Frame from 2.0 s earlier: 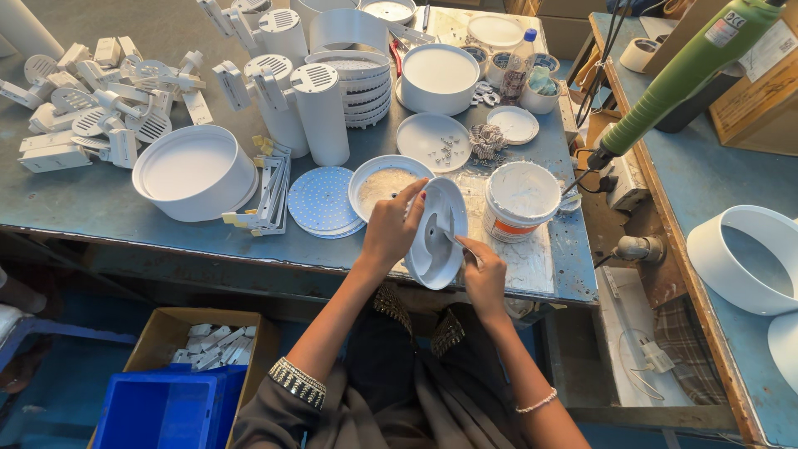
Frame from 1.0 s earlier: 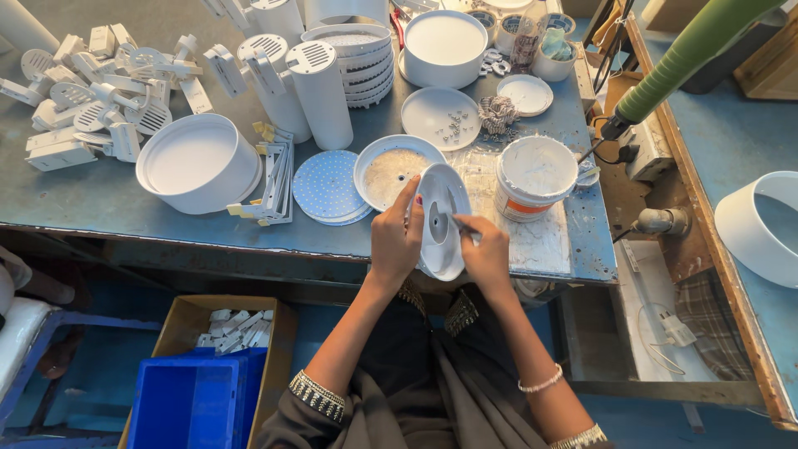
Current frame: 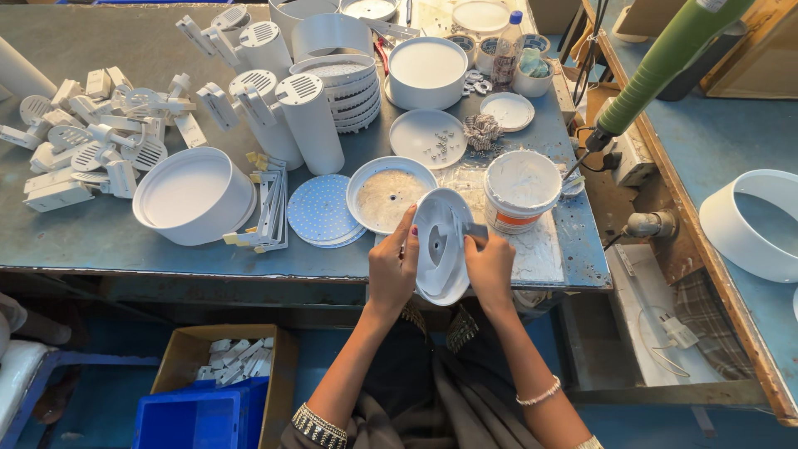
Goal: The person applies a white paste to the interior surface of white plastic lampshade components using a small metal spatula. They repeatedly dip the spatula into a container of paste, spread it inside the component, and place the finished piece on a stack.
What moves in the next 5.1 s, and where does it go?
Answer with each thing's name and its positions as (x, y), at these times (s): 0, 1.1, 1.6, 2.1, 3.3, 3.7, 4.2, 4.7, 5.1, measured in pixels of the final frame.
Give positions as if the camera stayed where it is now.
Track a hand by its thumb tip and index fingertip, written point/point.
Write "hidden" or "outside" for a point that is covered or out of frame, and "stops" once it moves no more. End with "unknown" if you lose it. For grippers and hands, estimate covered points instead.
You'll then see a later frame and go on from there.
white round lamp dish with center hole: (440, 246) (429, 254) (437, 254) (438, 253) (433, 252) (432, 253) (428, 249) (421, 248) (420, 243)
small metal spatula: (474, 232) (420, 233) (443, 290) (437, 307) (452, 294) (459, 276) (448, 243) (458, 256) (476, 234)
left hand: (415, 229)/(412, 203) (399, 227)/(402, 206) (403, 224)/(407, 204) (405, 222)/(408, 203) (402, 228)/(402, 206) (403, 235)/(402, 209) (400, 235)/(396, 209) (385, 232)/(380, 213) (371, 224)/(393, 207)
right hand: (464, 237)/(467, 235) (421, 235)/(416, 219) (443, 285)/(427, 270) (447, 303)/(429, 285) (462, 301)/(447, 278) (460, 281)/(453, 262) (445, 255)/(440, 241) (461, 261)/(454, 245) (478, 239)/(470, 231)

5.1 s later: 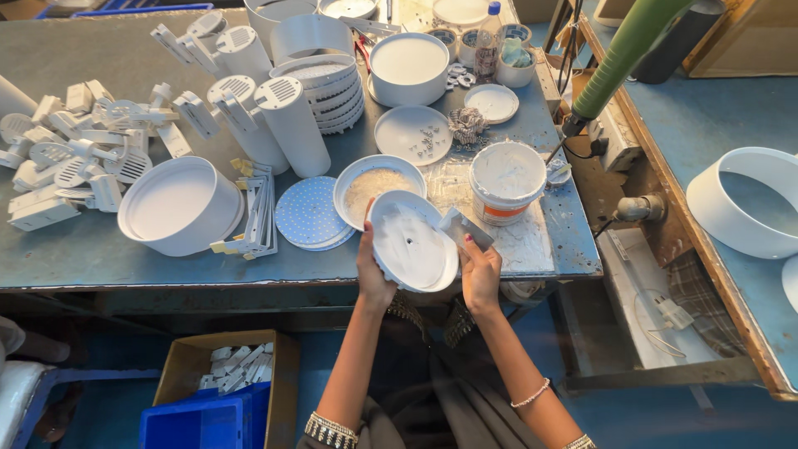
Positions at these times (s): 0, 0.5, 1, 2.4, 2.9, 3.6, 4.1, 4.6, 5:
white round lamp dish with center hole: (413, 241) (422, 235) (425, 237) (438, 228) (443, 225) (434, 228) stops
small metal spatula: (465, 229) (548, 135) (517, 169) (550, 137) (486, 178) (482, 211) (465, 205) (442, 193) (457, 191)
left hand: (365, 226)/(385, 208) (361, 232)/(392, 212) (366, 231)/(395, 213) (380, 223)/(407, 207) (387, 216)/(414, 201) (397, 219)/(412, 209) (404, 216)/(418, 206) (414, 208)/(425, 200) (405, 197)/(424, 201)
right hand: (467, 234)/(460, 226) (554, 128)/(566, 115) (512, 176)/(494, 165) (542, 123)/(552, 115) (509, 184)/(492, 166) (478, 213)/(472, 203) (460, 202)/(465, 217) (433, 199)/(433, 189) (447, 194)/(449, 195)

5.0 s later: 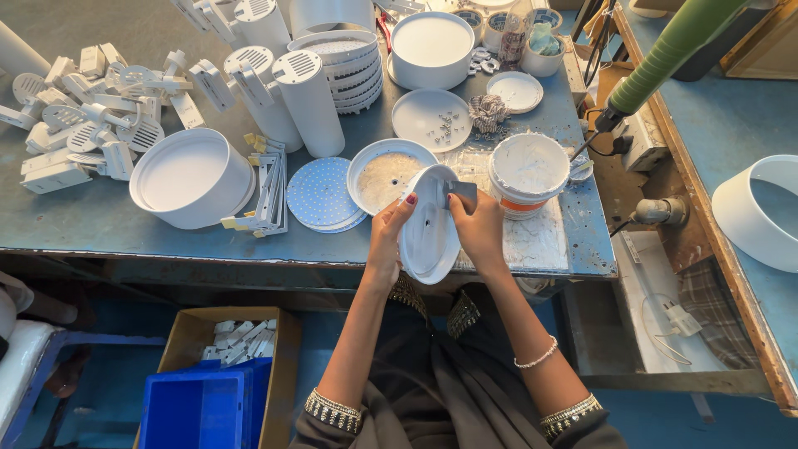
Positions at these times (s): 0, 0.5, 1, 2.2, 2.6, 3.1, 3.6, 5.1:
small metal spatula: (459, 193) (428, 240) (438, 211) (441, 261) (452, 227) (453, 208) (462, 204) (432, 245)
left hand: (409, 197)/(427, 201) (411, 194)/(427, 203) (409, 185)/(427, 195) (411, 197)/(427, 202) (412, 199)/(428, 204) (410, 200)/(427, 202) (406, 202)/(422, 202) (400, 204)/(415, 212)
right hand: (449, 196)/(451, 196) (424, 238)/(416, 218) (436, 215)/(424, 197) (443, 265)/(439, 245) (454, 232)/(452, 216) (461, 216)/(452, 195) (460, 211)/(453, 195) (433, 247)/(427, 229)

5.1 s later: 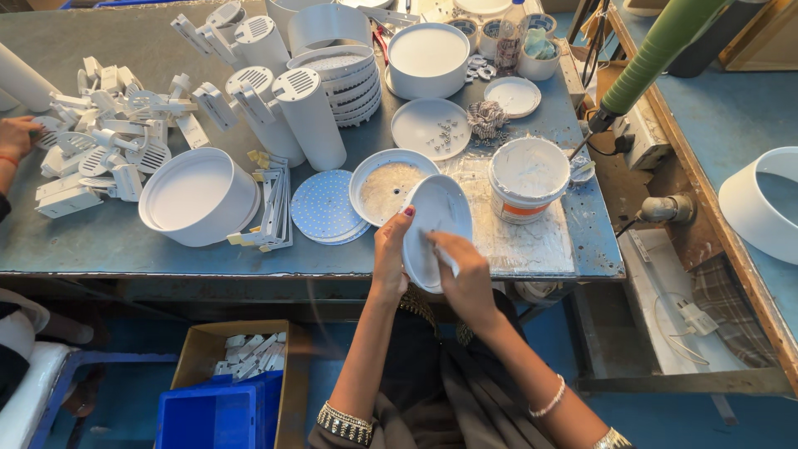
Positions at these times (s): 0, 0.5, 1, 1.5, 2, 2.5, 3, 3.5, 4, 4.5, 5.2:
white round lamp dish with center hole: (438, 231) (448, 238) (459, 235) (592, 155) stops
small metal spatula: (439, 251) (466, 234) (517, 239) (534, 240) (561, 227) (590, 235) (580, 226) (586, 212) (589, 168) (603, 169) (573, 175)
round LED board with metal back: (327, 205) (327, 205) (327, 205) (327, 205) (382, 180) (411, 200) (446, 203) (507, 170) (616, 186) (618, 206) (635, 206)
left hand: (405, 211)/(420, 218) (401, 214)/(426, 210) (403, 214)/(429, 214) (366, 210)/(351, 193) (410, 211)/(358, 159) (408, 228)/(392, 198) (400, 242)/(413, 220) (413, 210)/(428, 193) (498, 214)/(497, 207) (493, 220)/(511, 215) (492, 235)/(542, 217)
right hand: (440, 253)/(433, 234) (474, 239)/(467, 224) (507, 245)/(505, 233) (525, 242)/(522, 230) (553, 230)/(550, 217) (574, 241)/(570, 228) (573, 230)/(569, 219) (580, 214)/(575, 203) (598, 177)/(580, 172) (615, 171)/(599, 162) (581, 178)/(566, 172)

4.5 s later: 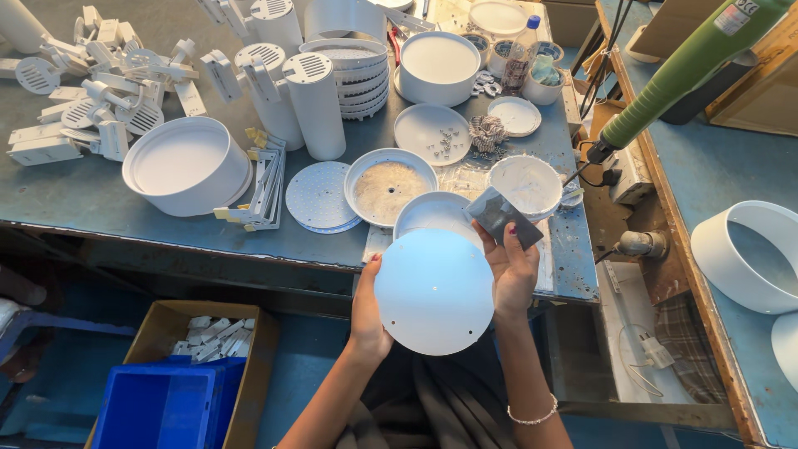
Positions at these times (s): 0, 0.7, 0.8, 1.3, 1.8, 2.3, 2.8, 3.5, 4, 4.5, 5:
small metal spatula: (501, 220) (471, 220) (468, 219) (512, 183) (515, 187) (538, 170) (537, 180) (445, 242) (450, 266) (492, 277) (499, 265)
round LED board with metal back: (434, 291) (430, 300) (426, 294) (412, 258) (419, 254) (452, 266) (443, 279) (447, 262) stops
left hand: (375, 259)/(400, 256) (358, 281)/(425, 266) (356, 279)/(419, 261) (351, 250)/(414, 233) (361, 243)/(423, 228) (398, 246)/(449, 237) (399, 251)/(447, 240) (401, 245)/(443, 230) (407, 248)/(449, 237) (404, 251)/(454, 239) (398, 255)/(450, 243)
right hand: (513, 225)/(500, 210) (477, 226)/(465, 215) (475, 217)/(472, 207) (525, 177)/(504, 176) (514, 192)/(503, 183) (536, 174)/(534, 156) (544, 178)/(539, 168) (462, 268)/(450, 233) (473, 304)/(450, 276) (495, 271)/(499, 260) (496, 254)/(503, 254)

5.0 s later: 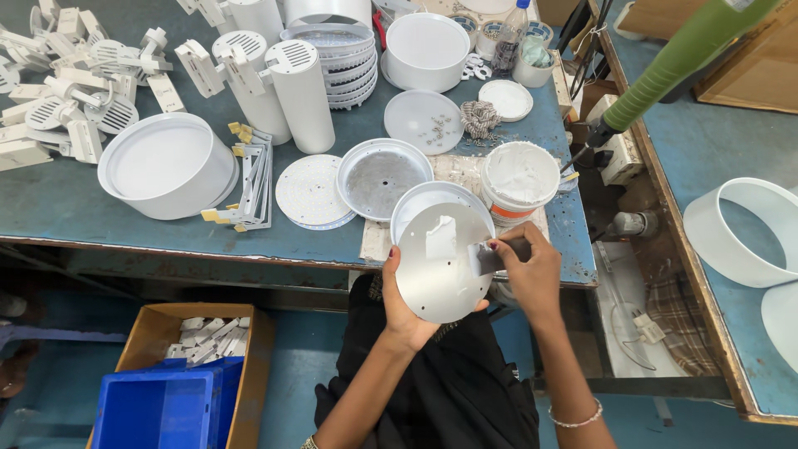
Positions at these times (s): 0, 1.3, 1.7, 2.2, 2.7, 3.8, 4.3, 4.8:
small metal spatula: (497, 254) (477, 246) (474, 249) (484, 230) (460, 287) (499, 267) (476, 318) (462, 263)
round LED board with metal back: (444, 262) (448, 266) (449, 264) (452, 263) (447, 260) (452, 276) (441, 276) (431, 277)
left hand: (390, 250)/(444, 235) (415, 250)/(450, 250) (424, 246)/(456, 244) (421, 244)/(456, 247) (411, 238)/(448, 236) (404, 238)/(459, 239) (395, 240)/(442, 235) (385, 242)/(435, 241)
right hand: (493, 244)/(501, 243) (479, 250)/(474, 232) (467, 248)/(465, 228) (473, 229)/(474, 212) (454, 282)/(451, 262) (502, 267)/(490, 248) (485, 318)/(474, 297) (462, 272)/(450, 249)

